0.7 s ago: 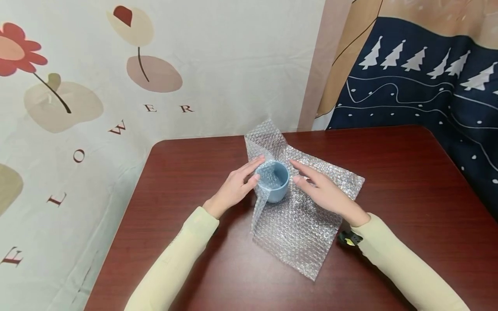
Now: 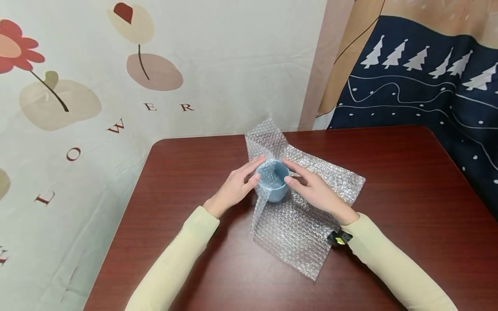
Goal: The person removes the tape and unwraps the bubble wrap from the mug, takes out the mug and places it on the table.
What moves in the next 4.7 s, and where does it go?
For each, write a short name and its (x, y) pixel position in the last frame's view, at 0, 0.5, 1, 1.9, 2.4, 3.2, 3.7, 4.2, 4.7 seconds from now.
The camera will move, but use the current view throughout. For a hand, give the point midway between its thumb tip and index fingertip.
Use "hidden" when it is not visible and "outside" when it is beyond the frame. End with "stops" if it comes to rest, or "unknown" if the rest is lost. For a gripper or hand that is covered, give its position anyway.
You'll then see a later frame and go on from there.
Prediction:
left hand: (256, 167) (255, 166) (255, 172) (258, 185) (254, 184) (251, 185) unknown

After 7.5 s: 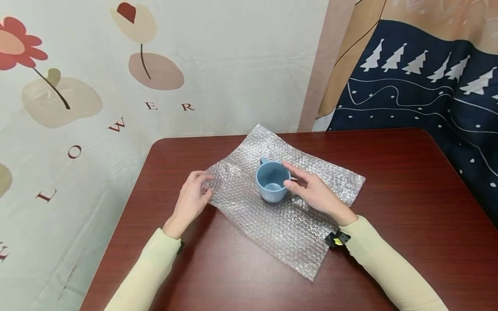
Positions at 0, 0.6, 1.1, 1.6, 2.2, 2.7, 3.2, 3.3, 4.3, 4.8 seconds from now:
blue mug: (273, 181) (273, 181) (273, 181) (273, 181) (273, 181) (273, 181) (273, 181) (274, 180) (336, 164) (357, 154)
left hand: (203, 184) (204, 189) (206, 192) (218, 181) (240, 189) unknown
right hand: (277, 172) (277, 173) (277, 173) (277, 173) (276, 171) (267, 174) (267, 177) (267, 177) (332, 157) (355, 147)

